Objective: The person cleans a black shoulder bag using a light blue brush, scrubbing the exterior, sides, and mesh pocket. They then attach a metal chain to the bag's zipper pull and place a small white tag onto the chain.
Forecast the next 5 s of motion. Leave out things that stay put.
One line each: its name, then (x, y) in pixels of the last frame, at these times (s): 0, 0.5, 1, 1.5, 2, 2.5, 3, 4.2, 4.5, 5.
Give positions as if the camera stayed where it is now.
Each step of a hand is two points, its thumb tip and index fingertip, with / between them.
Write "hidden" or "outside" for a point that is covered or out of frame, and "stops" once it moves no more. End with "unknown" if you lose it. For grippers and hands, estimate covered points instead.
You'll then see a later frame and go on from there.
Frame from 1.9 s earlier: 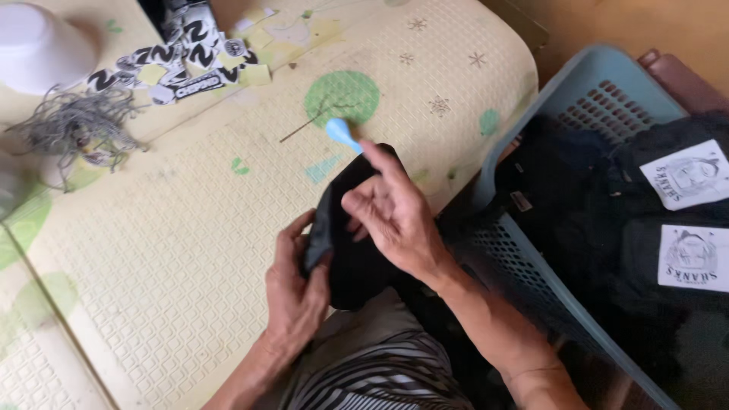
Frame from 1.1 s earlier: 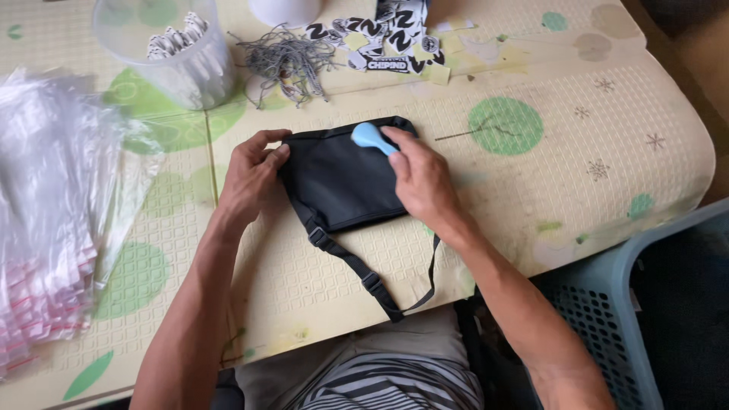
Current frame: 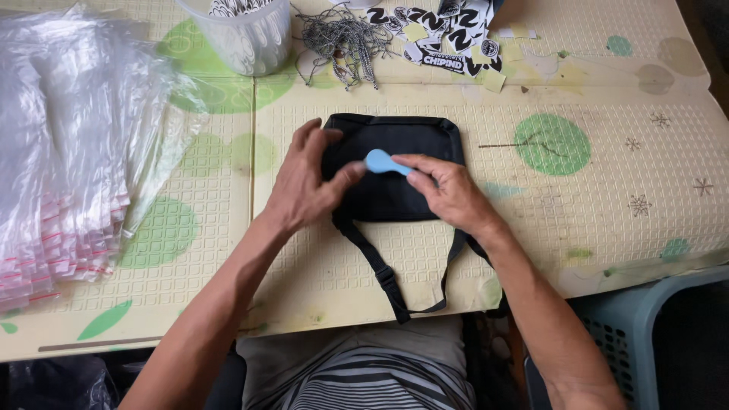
light blue brush: (391, 165) (382, 169) (357, 134) (455, 135) (440, 208) (409, 152) (383, 217) (485, 212) (412, 201) (479, 202)
left hand: (361, 167)/(337, 137) (341, 204)/(327, 158) (342, 200)/(331, 157) (356, 208)/(329, 157) (362, 218)/(329, 157) (362, 227)/(328, 156) (358, 232)/(324, 157) (358, 227)/(325, 163) (344, 221)/(342, 184) (343, 207)/(333, 193)
right hand: (408, 173)/(392, 155) (398, 178)/(379, 161) (372, 146)/(360, 134) (475, 147)/(458, 134) (462, 200)/(440, 203) (435, 161)/(415, 150) (403, 208)/(379, 208) (503, 233)/(490, 212) (432, 229)/(418, 194) (488, 232)/(485, 197)

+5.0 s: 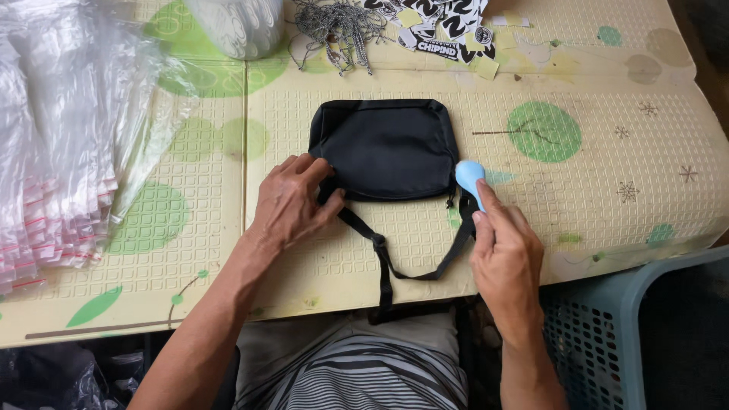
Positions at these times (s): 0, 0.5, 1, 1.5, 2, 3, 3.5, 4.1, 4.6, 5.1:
light blue brush: (475, 186) (356, 194) (445, 204) (460, 196) (461, 126) (330, 144) (347, 127) (332, 197) (323, 193) (351, 165)
left hand: (339, 192)/(329, 177) (337, 180)/(335, 177) (338, 184)/(332, 176) (340, 195)/(336, 179) (337, 195)/(336, 182) (320, 188)/(303, 165) (305, 176)/(318, 166) (301, 167)/(317, 167) (297, 168)/(314, 161) (298, 167)/(310, 158)
right hand: (484, 215)/(481, 181) (367, 216)/(360, 181) (451, 232)/(446, 204) (472, 216)/(460, 190) (468, 142)/(459, 121) (348, 152)/(330, 137) (365, 142)/(348, 119) (353, 211)/(330, 188) (343, 207)/(323, 184) (365, 180)/(353, 153)

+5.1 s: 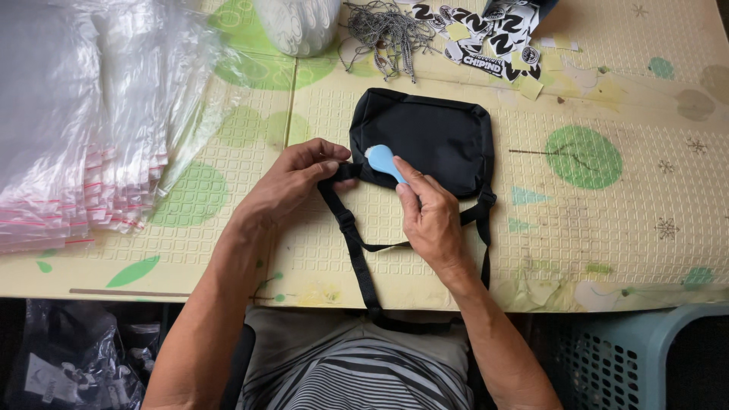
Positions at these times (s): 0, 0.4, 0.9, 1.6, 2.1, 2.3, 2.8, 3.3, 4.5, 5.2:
light blue brush: (390, 166) (390, 169) (398, 173) (380, 189) (393, 192) (393, 180) (396, 187) (402, 173) (532, 199) (523, 201)
left hand: (339, 163)/(350, 156) (355, 187)/(345, 157) (368, 195)/(362, 180) (360, 190)/(356, 183) (361, 192)/(358, 177) (356, 202)/(358, 171) (353, 196)/(360, 170) (352, 196)/(356, 183) (494, 210)/(463, 198) (471, 204)/(484, 192)
right hand: (401, 183)/(393, 155) (402, 185)/(393, 161) (411, 186)/(398, 161) (400, 210)/(381, 184) (408, 208)/(394, 189) (412, 198)/(398, 172) (411, 205)/(397, 178) (410, 195)/(395, 173) (541, 218)/(540, 190) (538, 221)/(530, 194)

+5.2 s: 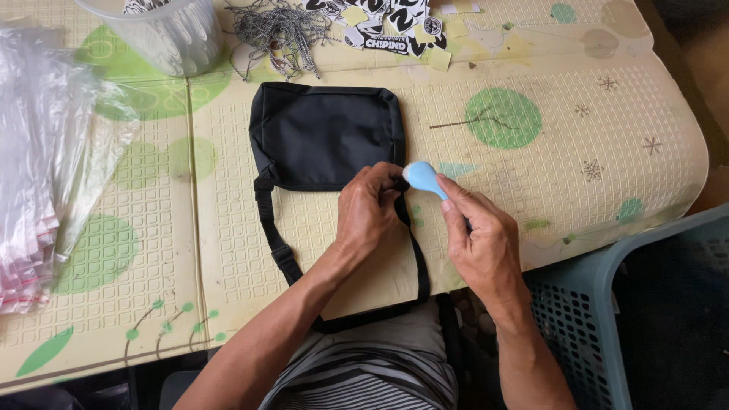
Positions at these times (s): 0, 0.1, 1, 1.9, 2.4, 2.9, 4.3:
light blue brush: (431, 183) (425, 188) (440, 188) (431, 182) (423, 169) (433, 169) (438, 171)
left hand: (394, 192)/(403, 178) (393, 192)/(401, 176) (394, 193)/(394, 174) (397, 198)/(390, 184) (393, 211)/(398, 189) (395, 157)/(399, 156) (401, 152)/(404, 152)
right hand: (449, 201)/(435, 174) (444, 205)/(430, 179) (456, 205)/(441, 180) (449, 192)/(433, 180) (433, 183)/(420, 163) (449, 190)/(438, 163) (452, 192)/(440, 170)

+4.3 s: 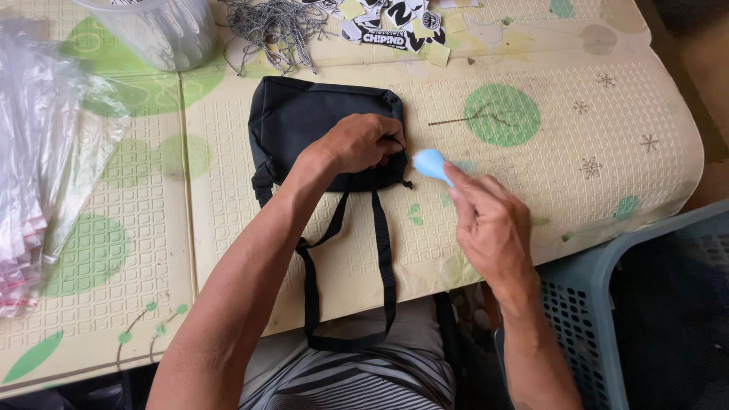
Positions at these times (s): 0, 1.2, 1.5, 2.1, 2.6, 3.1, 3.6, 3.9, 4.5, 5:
black shoulder bag: (327, 134) (326, 134) (327, 133) (329, 136) (338, 146) (321, 140) (319, 139) (317, 136) (318, 139) (310, 152)
light blue brush: (440, 170) (409, 167) (435, 171) (462, 176) (402, 197) (416, 187) (392, 184) (320, 202) (469, 167) (386, 147)
left hand: (401, 150)/(404, 149) (398, 140)/(398, 139) (404, 146)/(394, 144) (430, 207)/(412, 156) (316, 200)/(312, 188) (335, 184)/(331, 181) (323, 181)/(320, 173) (319, 172)/(315, 171) (324, 191)/(320, 183) (353, 215)/(351, 182)
right hand: (454, 192)/(442, 169) (424, 184)/(410, 165) (446, 192)/(430, 171) (468, 193)/(467, 165) (419, 216)/(411, 188) (429, 208)/(420, 182) (405, 202)/(396, 178) (334, 219)/(322, 192) (479, 189)/(476, 159) (396, 162)/(388, 143)

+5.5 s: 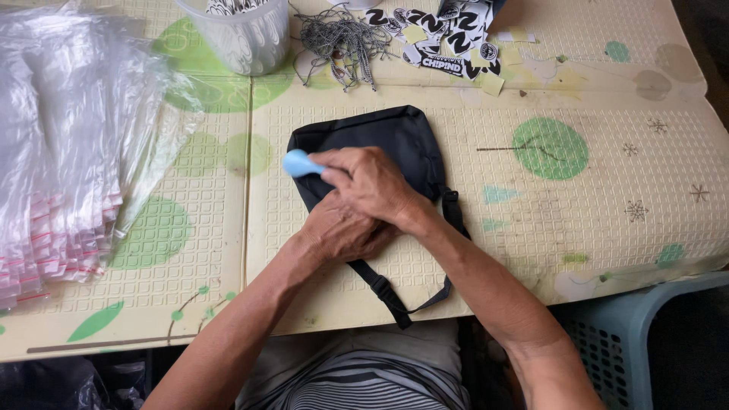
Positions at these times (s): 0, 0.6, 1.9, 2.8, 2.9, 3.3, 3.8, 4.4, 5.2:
light blue brush: (309, 166) (502, 146) (452, 157) (325, 156) (349, 123) (350, 186) (384, 133) (410, 140) (431, 163)
left hand: (389, 234)/(381, 210) (437, 213)/(414, 185) (338, 197)/(323, 164) (327, 212)/(289, 167) (326, 212)/(295, 168) (327, 213)/(309, 173) stops
right hand: (325, 171)/(308, 156) (508, 162)/(505, 146) (457, 178)/(456, 163) (349, 157)/(330, 146) (359, 132)/(345, 113) (372, 185)/(349, 181) (400, 141)/(380, 133) (429, 151)/(412, 143) (457, 173)/(440, 163)

